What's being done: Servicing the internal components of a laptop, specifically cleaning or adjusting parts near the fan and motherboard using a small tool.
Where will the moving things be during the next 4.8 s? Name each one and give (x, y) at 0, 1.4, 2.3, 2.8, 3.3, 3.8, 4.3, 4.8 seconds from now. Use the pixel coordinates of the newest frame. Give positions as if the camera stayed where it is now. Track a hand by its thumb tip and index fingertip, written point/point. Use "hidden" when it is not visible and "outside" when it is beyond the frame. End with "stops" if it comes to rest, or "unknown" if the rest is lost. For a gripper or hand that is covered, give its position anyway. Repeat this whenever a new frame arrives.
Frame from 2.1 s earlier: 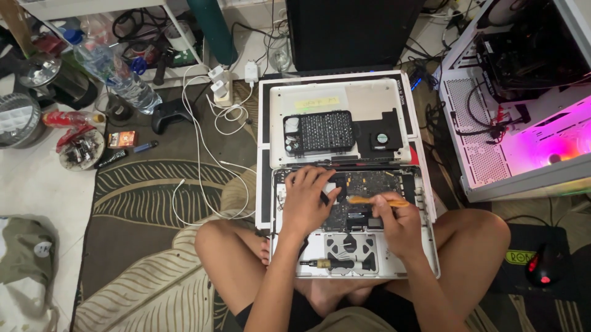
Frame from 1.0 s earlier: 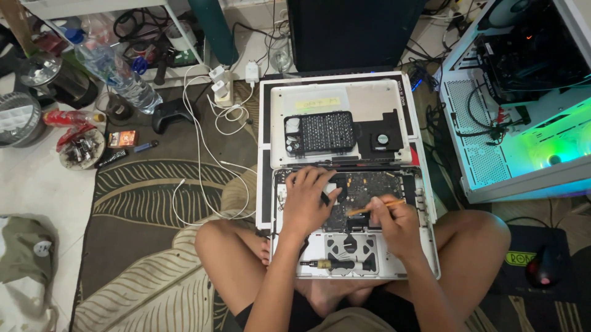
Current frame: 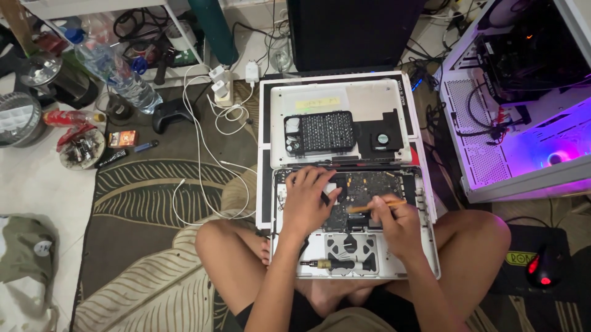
small orange-handled brush: (377, 207) (380, 201) (387, 173) (390, 176) (396, 191) (408, 191) (416, 198) (427, 213)
left hand: (340, 191)/(335, 173) (338, 191)/(333, 170) (329, 211)/(326, 192) stops
right hand: (377, 200)/(370, 217) (382, 194)/(372, 209) (394, 165)/(381, 175) (392, 169)/(383, 179) (394, 187)/(388, 196) (414, 181)/(402, 192) (420, 190)/(410, 196) (430, 204)/(430, 216)

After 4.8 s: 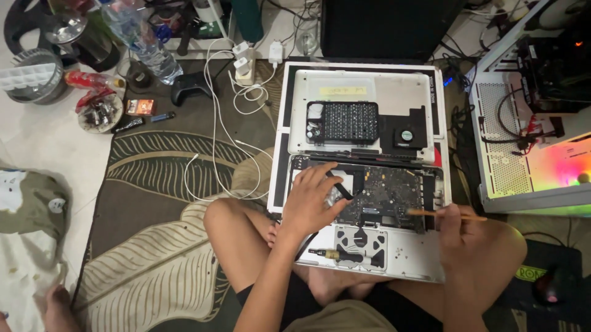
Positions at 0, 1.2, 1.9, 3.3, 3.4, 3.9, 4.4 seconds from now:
small orange-handled brush: (446, 215) (464, 223) (435, 227) stops
right hand: (451, 206)/(449, 218) (468, 210)/(447, 226) (437, 211)/(431, 206) (432, 210)/(424, 206) stops

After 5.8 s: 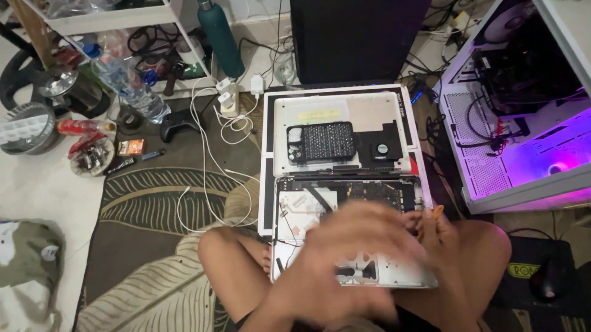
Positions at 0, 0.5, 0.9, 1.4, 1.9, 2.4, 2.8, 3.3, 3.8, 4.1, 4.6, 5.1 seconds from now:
small orange-handled brush: (430, 221) (424, 228) (424, 231) (444, 244) (437, 263) (446, 243) (437, 226) (443, 231) (440, 226) (430, 222) (438, 233) (438, 233)
right hand: (426, 213)/(412, 218) (422, 207)/(409, 228) (424, 208)/(411, 230) (460, 225)/(442, 245) (480, 248)/(447, 259) (454, 234)/(441, 241) (437, 223)/(430, 226) (447, 222)/(433, 235) (446, 220)/(431, 229) (435, 213)/(425, 233) (452, 224)/(431, 238) (451, 223)/(428, 235)

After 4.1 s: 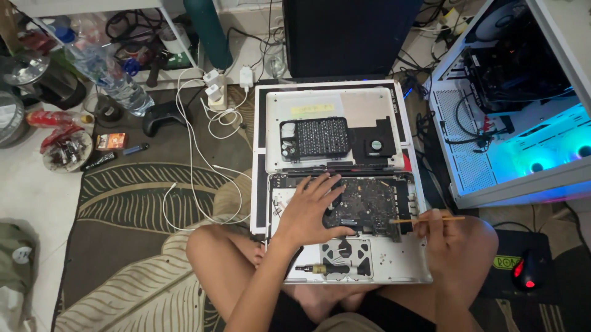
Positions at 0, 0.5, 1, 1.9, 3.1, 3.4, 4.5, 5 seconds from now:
small orange-handled brush: (427, 219) (431, 228) (431, 228) (427, 227) (434, 228) (433, 228) (426, 226) (417, 228)
right hand: (433, 211)/(421, 230) (445, 219)/(424, 233) (444, 218)/(422, 230) (434, 220)/(423, 226) (440, 221)/(426, 230) (438, 221)/(424, 230) (434, 221)/(419, 225) (417, 224)/(411, 224)

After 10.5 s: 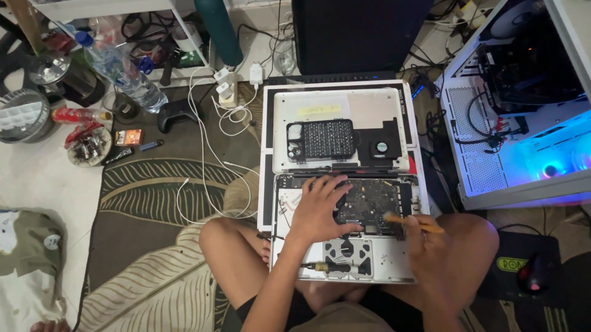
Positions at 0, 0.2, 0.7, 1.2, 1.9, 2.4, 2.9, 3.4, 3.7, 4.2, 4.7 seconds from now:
right hand: (411, 222)/(417, 224) (411, 220)/(405, 225) (402, 224)/(399, 229) (412, 215)/(409, 215) (420, 208)/(413, 216) (420, 207)/(414, 213) (421, 208)/(413, 215) (428, 207)/(424, 216) (425, 207)/(417, 214) (425, 207)/(417, 216) (425, 205)/(431, 215)

